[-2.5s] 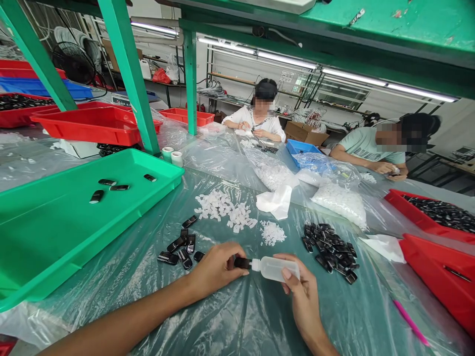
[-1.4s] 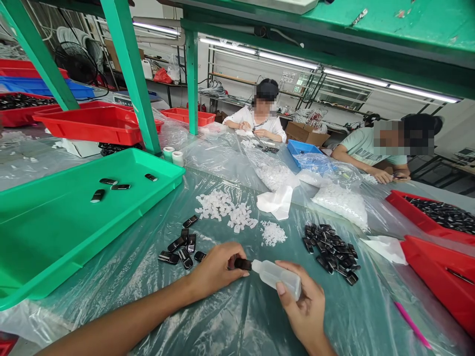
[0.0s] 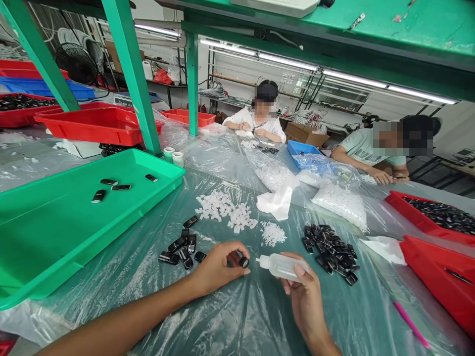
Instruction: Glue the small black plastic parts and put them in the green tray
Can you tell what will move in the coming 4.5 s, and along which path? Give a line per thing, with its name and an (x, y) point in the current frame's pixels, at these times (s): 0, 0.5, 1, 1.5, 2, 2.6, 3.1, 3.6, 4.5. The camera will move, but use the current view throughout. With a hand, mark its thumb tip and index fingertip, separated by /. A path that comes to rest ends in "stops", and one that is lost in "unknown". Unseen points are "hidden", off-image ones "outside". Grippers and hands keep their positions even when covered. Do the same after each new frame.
translucent glue bottle: (285, 267) (281, 270) (277, 279) (277, 278) (280, 274) (283, 271) (292, 262) (280, 269) (281, 273)
left hand: (252, 271)/(251, 263) (252, 272)/(250, 264) (249, 270)/(249, 266) (247, 270)/(250, 268) (247, 268)/(259, 264) (253, 270)/(262, 261) stops
right hand: (295, 263)/(281, 258) (287, 267)/(278, 261) (277, 283)/(275, 270) (277, 280)/(276, 268) (284, 270)/(278, 265) (290, 268)/(280, 261) (305, 261)/(290, 252) (286, 266)/(277, 259) (285, 274)/(279, 265)

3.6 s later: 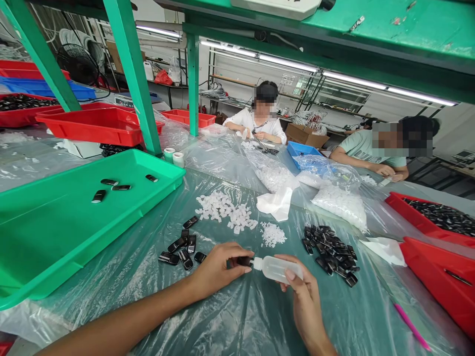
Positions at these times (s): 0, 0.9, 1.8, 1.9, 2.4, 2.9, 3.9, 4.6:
translucent glue bottle: (280, 270) (281, 274) (281, 277) (281, 277) (280, 269) (292, 258) (300, 251) (300, 251)
small black plastic part: (243, 261) (244, 263) (243, 267) (245, 267) (244, 262) (244, 262) (247, 272) (248, 280)
left hand: (252, 269)/(258, 257) (253, 272)/(259, 261) (251, 274)/(257, 271) (252, 274)/(258, 270) (251, 274)/(255, 265) (251, 273)/(253, 265) (254, 288)/(255, 278) (256, 299)/(256, 287)
right hand: (286, 267)/(277, 260) (285, 275)/(279, 266) (282, 277)/(278, 268) (282, 279)/(279, 268) (292, 265)/(278, 260) (305, 260)/(290, 256) (312, 253)/(324, 243) (246, 228)/(244, 221)

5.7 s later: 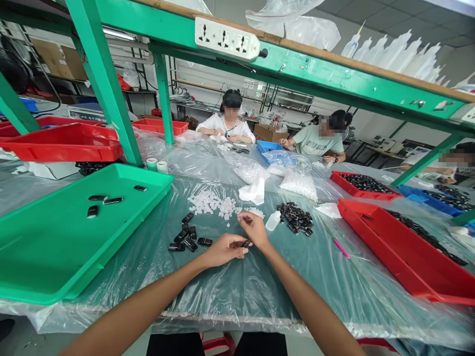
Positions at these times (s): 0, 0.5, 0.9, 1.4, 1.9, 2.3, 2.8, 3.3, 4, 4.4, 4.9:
small black plastic part: (244, 244) (239, 231) (239, 234) (237, 232) (238, 229) (227, 220) (230, 215) (227, 212) (223, 210) (227, 213) (231, 225)
small white plastic insert: (240, 217) (242, 226) (242, 227) (239, 225) hidden hidden hidden hidden hidden hidden hidden
left hand: (251, 250)/(253, 249) (243, 232)/(247, 239) (244, 234)/(246, 242) (241, 230)/(241, 241) (244, 227)/(245, 236) (234, 218)/(236, 218) (237, 217)/(239, 215) (234, 217)/(234, 214) (228, 210)/(231, 208) (231, 216)/(233, 217) (237, 229)/(239, 230)
right hand: (237, 219)/(237, 216) (246, 225)/(241, 221) (246, 231)/(242, 227) (246, 231)/(240, 223) (250, 225)/(244, 217) (251, 223)/(246, 221) (254, 225)/(247, 220) (267, 235)/(265, 231) (244, 227)/(244, 221) (243, 225)/(242, 218) (244, 221)/(240, 220)

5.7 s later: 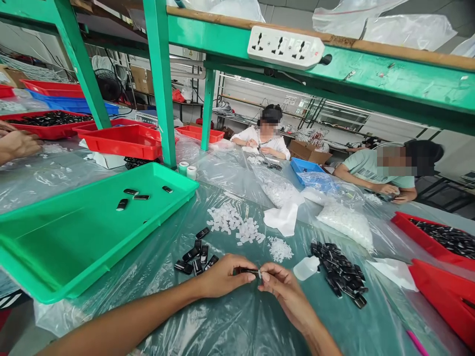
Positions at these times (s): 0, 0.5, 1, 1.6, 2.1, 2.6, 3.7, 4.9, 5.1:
translucent glue bottle: (307, 268) (307, 268) (307, 268) (307, 268) (307, 268) (307, 268) (307, 268) (296, 275) (288, 275)
small black plastic part: (251, 271) (252, 277) (245, 269) (188, 230) (150, 205) stops
small black plastic part: (203, 232) (203, 232) (203, 232) (203, 232) (202, 231) (224, 225) (251, 253) (256, 272) (255, 269)
left hand: (258, 276)/(261, 283) (258, 281)/(261, 289) (247, 279)/(252, 283) (182, 220)/(188, 197) (204, 234)/(205, 233) (230, 232)/(230, 228) (253, 251)/(256, 250) (259, 278)/(263, 271) (257, 275)/(262, 269)
right hand: (265, 275)/(261, 273) (262, 279)/(260, 274) (261, 276)/(260, 276) (270, 279)/(265, 269) (267, 285)/(257, 272) (268, 291)/(257, 277) (339, 269)/(348, 249) (300, 273)/(293, 263) (296, 272)/(287, 266)

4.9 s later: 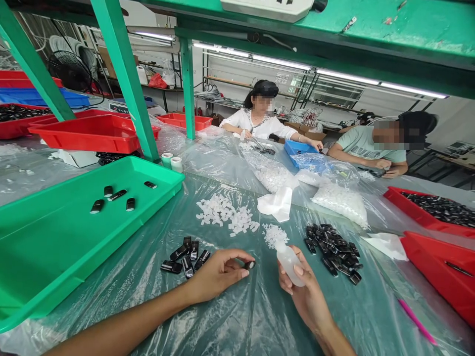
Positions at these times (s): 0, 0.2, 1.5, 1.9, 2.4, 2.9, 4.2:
translucent glue bottle: (290, 264) (283, 264) (283, 274) (280, 279) stops
right hand: (294, 262)/(287, 252) (290, 261)/(282, 254) (282, 272)/(282, 266) (277, 280)/(277, 271) stops

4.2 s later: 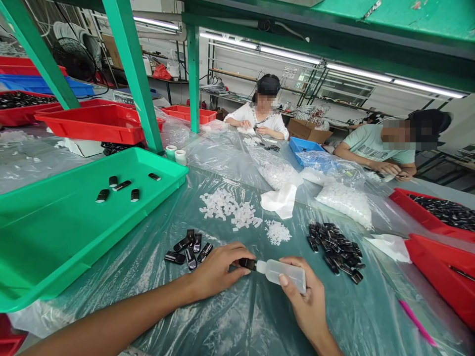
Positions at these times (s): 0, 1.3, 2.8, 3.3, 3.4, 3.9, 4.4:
left hand: (251, 272)/(259, 261) (252, 271)/(259, 262) (250, 275)/(255, 266) (251, 270)/(255, 267) (251, 271)/(254, 268) (253, 273)/(252, 268) (253, 275)/(256, 267)
right hand: (280, 274)/(281, 266) (279, 277)/(280, 266) (277, 281)/(279, 269) (278, 281)/(281, 269) (279, 280)/(281, 269) (279, 282)/(279, 269) (277, 284)/(280, 271)

